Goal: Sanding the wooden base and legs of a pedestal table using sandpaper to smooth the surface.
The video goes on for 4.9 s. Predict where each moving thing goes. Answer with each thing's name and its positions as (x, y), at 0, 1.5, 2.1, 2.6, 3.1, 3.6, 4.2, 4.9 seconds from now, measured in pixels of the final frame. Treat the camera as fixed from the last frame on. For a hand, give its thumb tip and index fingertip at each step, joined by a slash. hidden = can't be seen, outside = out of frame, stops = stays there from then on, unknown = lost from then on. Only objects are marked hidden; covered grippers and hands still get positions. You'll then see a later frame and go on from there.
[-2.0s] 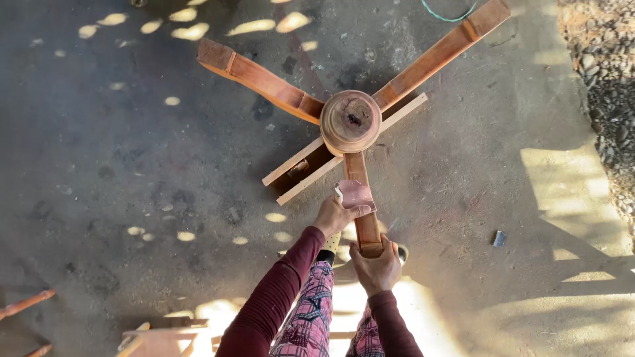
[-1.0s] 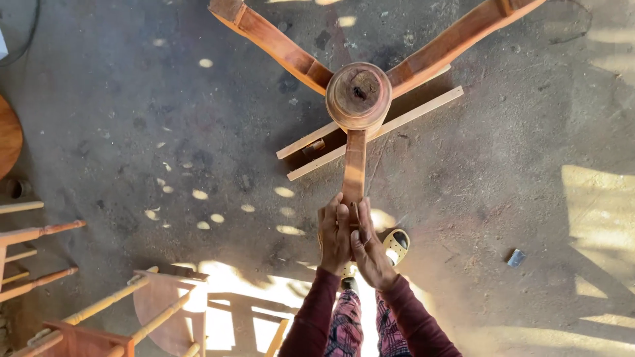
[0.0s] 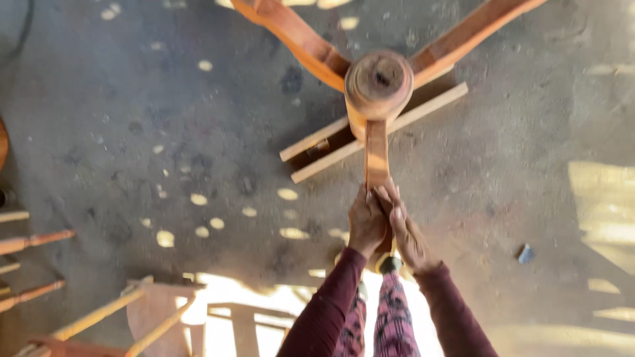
reddish-brown piece of sandpaper: (382, 198) (390, 172) (399, 182) (388, 176) (380, 162) (394, 156) (405, 148) (402, 143)
left hand: (370, 186)/(375, 176) (376, 182)/(374, 172) (378, 180)/(376, 169) (376, 180)/(369, 172) (363, 183)/(360, 173) (365, 181)/(360, 170) stops
right hand: (399, 210)/(389, 180) (386, 173)/(379, 157) (403, 184)/(383, 169) (403, 183)/(401, 162) (387, 177)/(380, 159) (398, 163)/(393, 150) (426, 131)/(406, 125) (406, 147)/(412, 148)

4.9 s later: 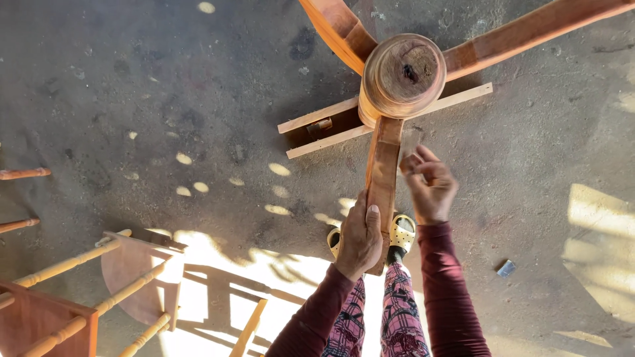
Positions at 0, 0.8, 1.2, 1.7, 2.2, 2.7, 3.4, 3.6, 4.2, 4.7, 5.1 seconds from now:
reddish-brown piece of sandpaper: (414, 162) (406, 126) (409, 130) (408, 155) (404, 142) (384, 126) (377, 206) (388, 186) (431, 251) (376, 212) (379, 219)
left hand: (372, 205)/(370, 187) (380, 205)/(378, 188) (386, 208)/(379, 190) (388, 208)/(376, 190) (389, 208)/(380, 191) (375, 201)/(366, 186) (374, 212)/(364, 194) (373, 214)/(366, 196) (347, 213)/(362, 202) (365, 227)/(376, 195) (381, 234)/(382, 215)
right hand: (418, 166)/(425, 169) (405, 138)/(399, 127) (410, 138)/(405, 127) (410, 164)/(409, 157) (412, 148)/(406, 138) (386, 140)/(384, 133) (385, 223)/(373, 210) (388, 185)/(382, 177) (451, 248)/(443, 241) (416, 227)/(408, 218) (397, 142)/(379, 144)

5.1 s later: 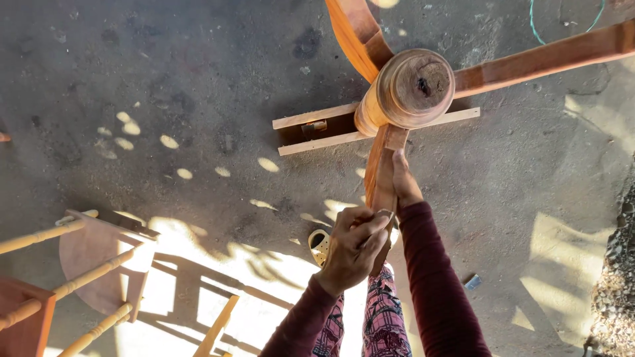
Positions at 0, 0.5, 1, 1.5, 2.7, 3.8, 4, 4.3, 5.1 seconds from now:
reddish-brown piece of sandpaper: (383, 217) (371, 210) (371, 190) (368, 195) (384, 208) (393, 133) (371, 149) (392, 131) (394, 132)
left hand: (384, 231)/(385, 214) (363, 219)/(375, 211) (365, 192)/(374, 187) (360, 200)/(370, 196) (377, 218)/(388, 206) (386, 138)/(396, 138) (361, 132)/(382, 131) (390, 148)/(394, 126) (394, 139)/(399, 132)
right hand: (400, 149)/(381, 150) (399, 148)/(393, 143) (404, 147)/(391, 149) (403, 150)/(396, 148) (405, 64)/(434, 40) (401, 59)/(433, 36) stops

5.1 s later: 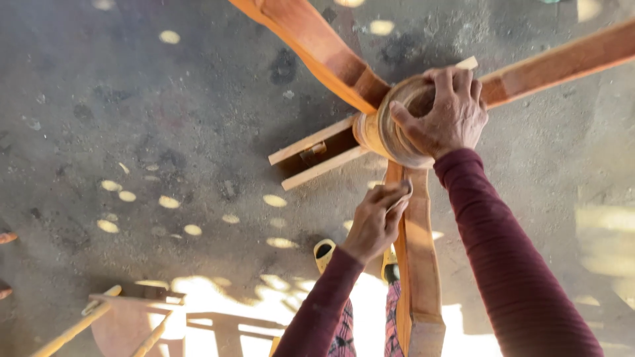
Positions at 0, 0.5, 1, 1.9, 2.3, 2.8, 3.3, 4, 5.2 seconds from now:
reddish-brown piece of sandpaper: (403, 193) (399, 201) (397, 195) (402, 193) (410, 189) (407, 197) (412, 188) (402, 245) (413, 225)
left hand: (405, 203)/(409, 192) (401, 205)/(409, 191) (402, 196)/(406, 187) (399, 195)/(409, 177) (409, 196)/(416, 186) (401, 200)/(409, 196) (406, 191)/(413, 181) (397, 255)/(403, 245) (411, 227)/(418, 222)
right hand: (397, 109)/(429, 80) (398, 108)/(429, 79) (396, 109)/(428, 82) (396, 110)/(425, 85) (396, 111)/(426, 87) (396, 109)/(428, 86) (399, 110)/(429, 81) (398, 107)/(430, 85) (420, 115)/(434, 86)

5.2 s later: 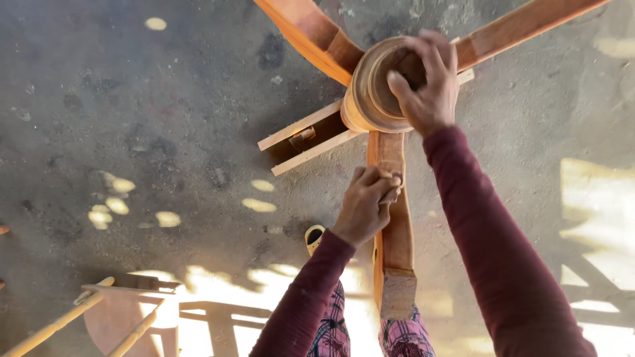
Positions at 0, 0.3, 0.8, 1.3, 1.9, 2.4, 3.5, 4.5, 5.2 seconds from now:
reddish-brown piece of sandpaper: (393, 188) (395, 220) (381, 212) (397, 198) (382, 155) (395, 151) (389, 150) (378, 226) (370, 291)
left hand: (390, 190)/(398, 186) (401, 244)/(394, 214) (383, 225)/(386, 207) (405, 216)/(404, 211) (384, 166)/(387, 159) (398, 167)/(398, 153) (393, 159)/(393, 145) (378, 256)/(371, 213) (368, 334)/(364, 273)
right hand: (395, 75)/(407, 44) (412, 214)/(398, 199) (384, 298)/(418, 233) (380, 291)/(420, 232) (380, 278)/(414, 224) (378, 279)/(409, 224) (376, 268)/(407, 216) (417, 251)/(403, 227) (411, 248)/(399, 228)

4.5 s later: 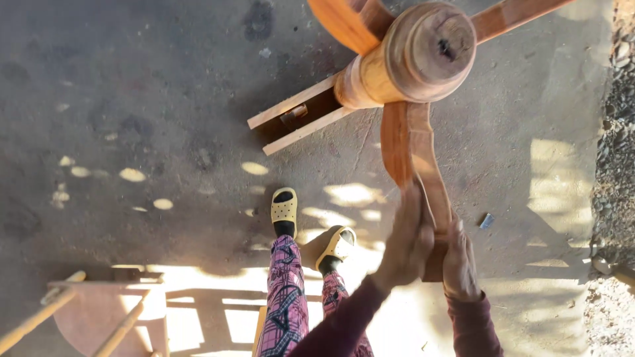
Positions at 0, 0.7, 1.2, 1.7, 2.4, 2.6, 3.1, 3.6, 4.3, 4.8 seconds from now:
reddish-brown piece of sandpaper: (421, 198) (418, 259) (411, 191) (418, 252) (420, 226) (421, 255) (419, 204) (426, 185) (425, 175) (414, 219)
left hand: (423, 226)/(412, 186) (423, 299)/(406, 243) (426, 199)/(414, 180) (410, 279)/(419, 254) (421, 246)/(423, 227) (420, 275)/(423, 257) (417, 220)/(417, 203) (421, 206)/(425, 191) (418, 190)/(424, 179) (409, 239)/(409, 216)
right hand: (459, 219)/(434, 200) (446, 218)/(428, 202) (448, 218)/(430, 201) (449, 217)/(431, 198) (448, 218)/(428, 207) (446, 216)/(426, 205) (445, 214)/(426, 207) (448, 216)/(429, 202) stops

